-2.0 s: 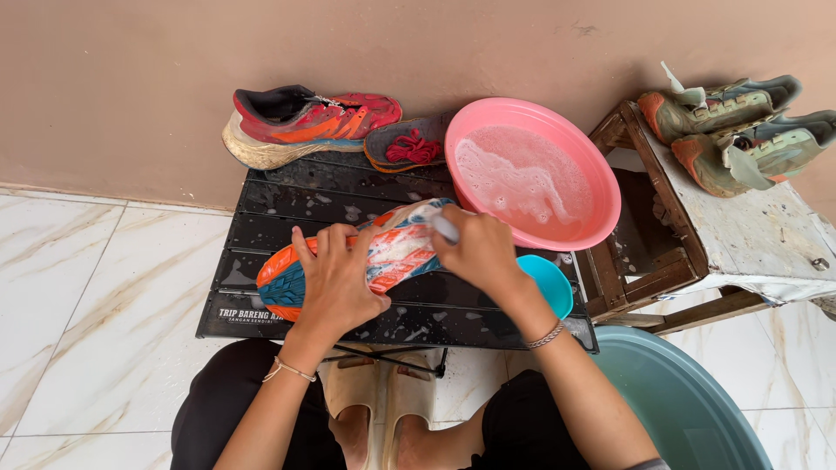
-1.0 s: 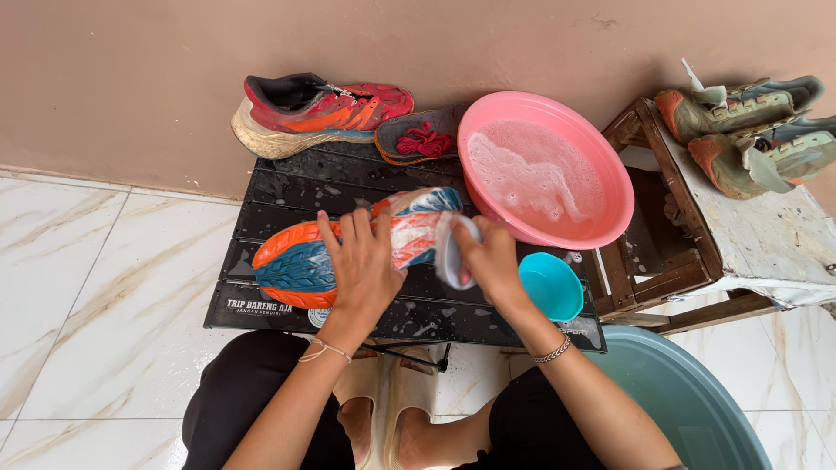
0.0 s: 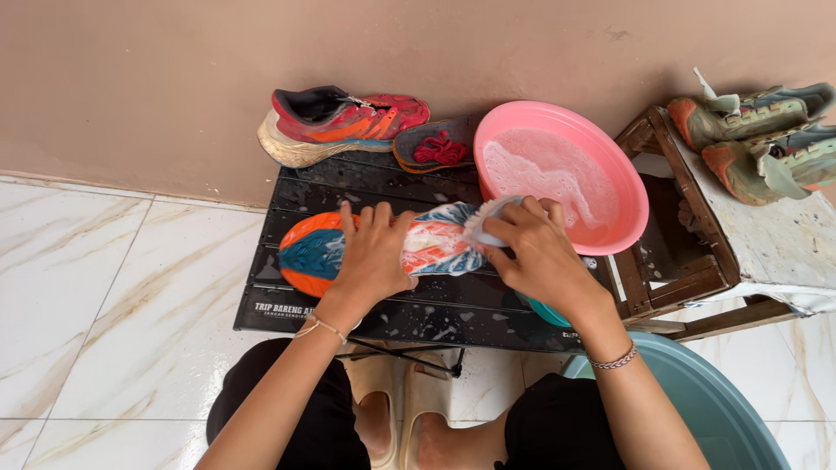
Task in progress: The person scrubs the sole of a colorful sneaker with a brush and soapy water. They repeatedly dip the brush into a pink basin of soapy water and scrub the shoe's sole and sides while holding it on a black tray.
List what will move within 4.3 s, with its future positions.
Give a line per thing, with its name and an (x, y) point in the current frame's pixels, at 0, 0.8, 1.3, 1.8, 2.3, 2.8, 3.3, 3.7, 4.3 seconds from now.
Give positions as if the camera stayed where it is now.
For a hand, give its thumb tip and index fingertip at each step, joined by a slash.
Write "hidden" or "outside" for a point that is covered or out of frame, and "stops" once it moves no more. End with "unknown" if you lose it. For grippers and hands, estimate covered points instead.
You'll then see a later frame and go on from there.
red sneaker with soapy orange and blue sole: (381, 247) (386, 235) (386, 233) (383, 238) (372, 231) (375, 243) stops
pale gray scrub brush: (494, 223) (492, 221) (475, 231) (493, 219) (495, 220) (470, 255) (492, 232) (489, 237) (478, 241)
left hand: (407, 284)/(410, 219) (411, 278)/(418, 215) (417, 266)/(411, 202) (421, 268)/(410, 207) (404, 268)/(401, 199) (395, 285)/(410, 217) stops
right hand: (484, 248)/(488, 243) (464, 267)/(474, 265) (446, 276)/(449, 276) (456, 255)/(467, 256) (474, 245)/(496, 253) (452, 300)/(470, 300) (472, 264)/(492, 267) (464, 274)/(479, 275) (462, 276)/(475, 276)

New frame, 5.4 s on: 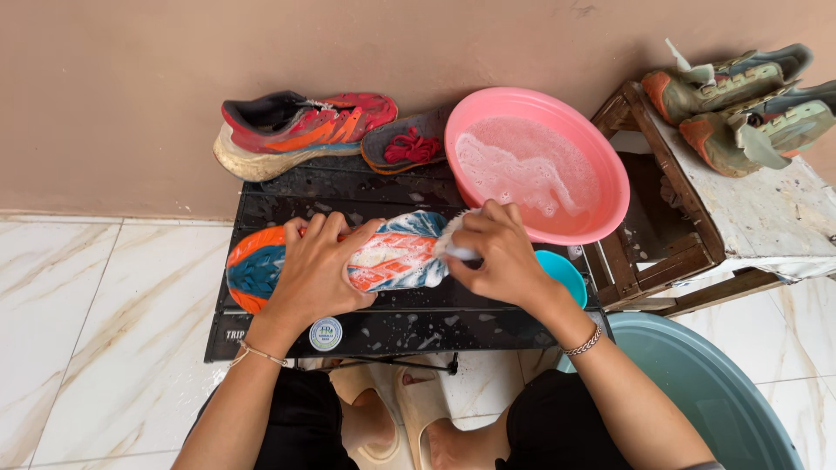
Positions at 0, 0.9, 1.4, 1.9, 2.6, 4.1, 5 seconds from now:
red sneaker with soapy orange and blue sole: (340, 260) (333, 253) (346, 262) (343, 264) (346, 264) (353, 268) (357, 269)
pale gray scrub brush: (461, 240) (456, 298) (454, 239) (469, 236) (473, 238) (468, 247) (459, 257)
left hand: (370, 299)/(379, 226) (369, 287)/(364, 214) (379, 297)/(387, 225) (376, 300)/(382, 227) (377, 302)/(386, 229) (382, 307)/(397, 235) (384, 304)/(397, 233)
right hand: (447, 259)/(465, 260) (438, 284)/(450, 286) (433, 265)/(442, 266) (453, 245)/(464, 246) (454, 244)/(466, 252) (444, 256)/(459, 265) (444, 262)/(461, 265)

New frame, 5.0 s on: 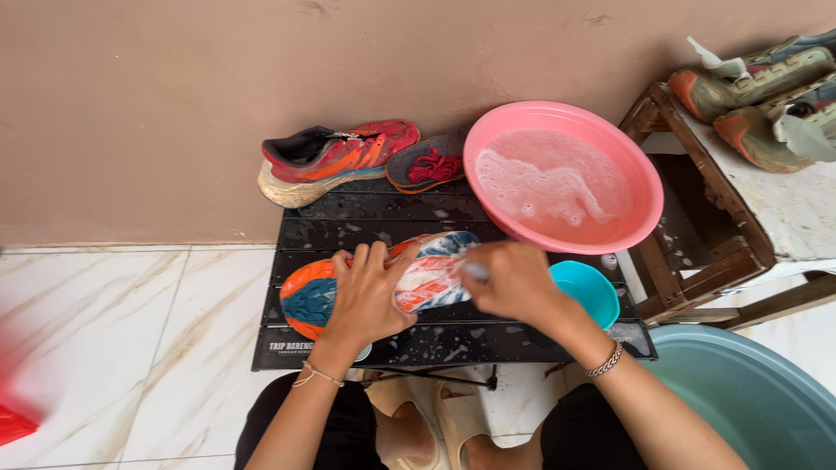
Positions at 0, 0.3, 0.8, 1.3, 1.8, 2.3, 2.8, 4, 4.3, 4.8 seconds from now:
pale gray scrub brush: (475, 269) (462, 286) (469, 262) (463, 275) (491, 254) (493, 252) (472, 265) (474, 259) (477, 255) (481, 256)
left hand: (408, 316)/(417, 249) (407, 316)/(420, 249) (413, 312)/(426, 244) (397, 314)/(409, 247) (425, 298)/(423, 219) (432, 300)/(430, 225) (425, 302)/(422, 225) (421, 305)/(416, 226) (427, 308)/(424, 231) (427, 313)/(432, 237)
right hand: (461, 274)/(478, 277) (448, 292)/(464, 296) (450, 266)/(471, 269) (446, 283)/(454, 280) (479, 236)/(490, 245) (478, 250)/(498, 261) (454, 270)/(477, 276) (461, 260)/(482, 266) (463, 256)/(483, 261) (469, 255)/(491, 265)

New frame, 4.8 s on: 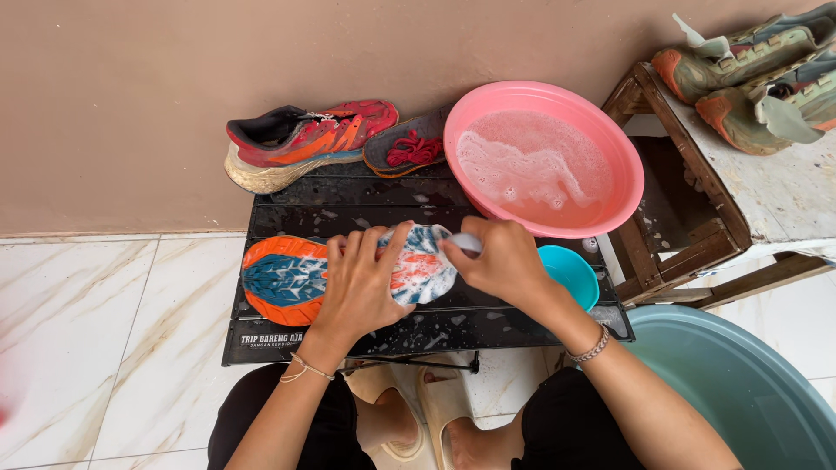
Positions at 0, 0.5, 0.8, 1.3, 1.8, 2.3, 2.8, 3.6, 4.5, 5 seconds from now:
red sneaker with soapy orange and blue sole: (349, 272) (368, 280) (354, 277) (349, 276) (362, 266) (369, 261) (376, 251) (406, 243) (406, 241) (397, 248)
pale gray scrub brush: (461, 243) (464, 229) (464, 235) (460, 238) (460, 228) (457, 227) (552, 275) (410, 309) (412, 304) (399, 314)
left hand: (407, 302)/(409, 223) (422, 315)/(433, 241) (411, 307)/(423, 237) (409, 299)/(416, 224) (425, 284)/(427, 207) (342, 268)/(303, 244) (364, 264)/(328, 256) (403, 262)/(386, 269) (407, 262)/(392, 270) (375, 232)/(391, 251)
right hand: (449, 242)/(471, 252) (450, 222)/(475, 234) (450, 231)/(473, 241) (443, 233)/(467, 245) (447, 239)/(457, 233) (449, 233)/(463, 227) (525, 263)/(547, 258) (383, 343)/(389, 339) (381, 337)/(396, 332) (377, 335)/(384, 329)

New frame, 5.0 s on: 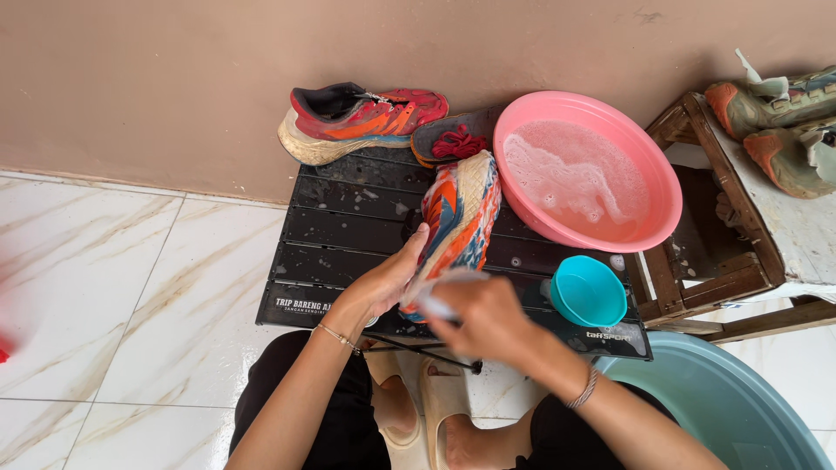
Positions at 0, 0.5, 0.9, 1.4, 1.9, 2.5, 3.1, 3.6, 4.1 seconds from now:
red sneaker with soapy orange and blue sole: (453, 231) (457, 237) (457, 236) (459, 223) (464, 228) (442, 229) (444, 221) (434, 216) (443, 224)
pale gray scrub brush: (445, 295) (473, 265) (504, 242) (475, 255) (492, 234) (577, 185) (504, 236) (485, 252) (488, 234)
left hand: (443, 211)/(440, 236) (444, 219)/(432, 234) (467, 295)/(437, 259) (438, 301)/(448, 251) (443, 315)/(455, 265) (436, 285)/(414, 250) (419, 230)/(408, 229) (402, 227)/(419, 226) (410, 221)/(430, 235)
right hand: (422, 313)/(429, 308) (450, 280)/(458, 272) (496, 251)/(503, 245) (464, 297)/(472, 297) (480, 257)/(498, 264) (562, 192)/(571, 191) (477, 255)/(490, 254) (458, 288)/(462, 281) (464, 257)/(483, 264)

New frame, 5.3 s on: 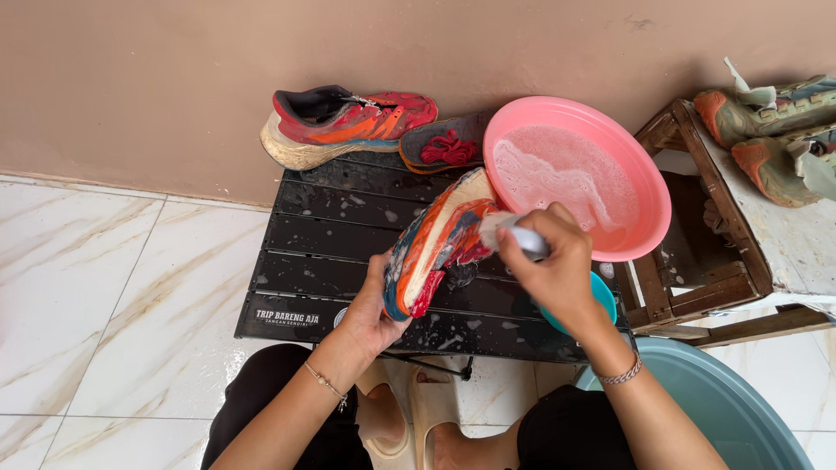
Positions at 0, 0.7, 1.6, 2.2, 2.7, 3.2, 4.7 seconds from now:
pale gray scrub brush: (513, 235) (495, 230) (463, 306) (449, 316) (461, 302) (444, 328) (460, 286)
left hand: (397, 247)/(415, 269) (402, 246)/(417, 273) (391, 247)/(403, 243) (415, 255)/(409, 261) (420, 258)/(407, 254) (415, 258)/(402, 257) (434, 264)/(416, 264)
right hand: (503, 232)/(516, 245) (484, 235)/(499, 236) (436, 336)/(465, 334) (420, 341)/(429, 341) (445, 311)/(458, 318) (425, 346)/(433, 346) (444, 299)/(451, 293)

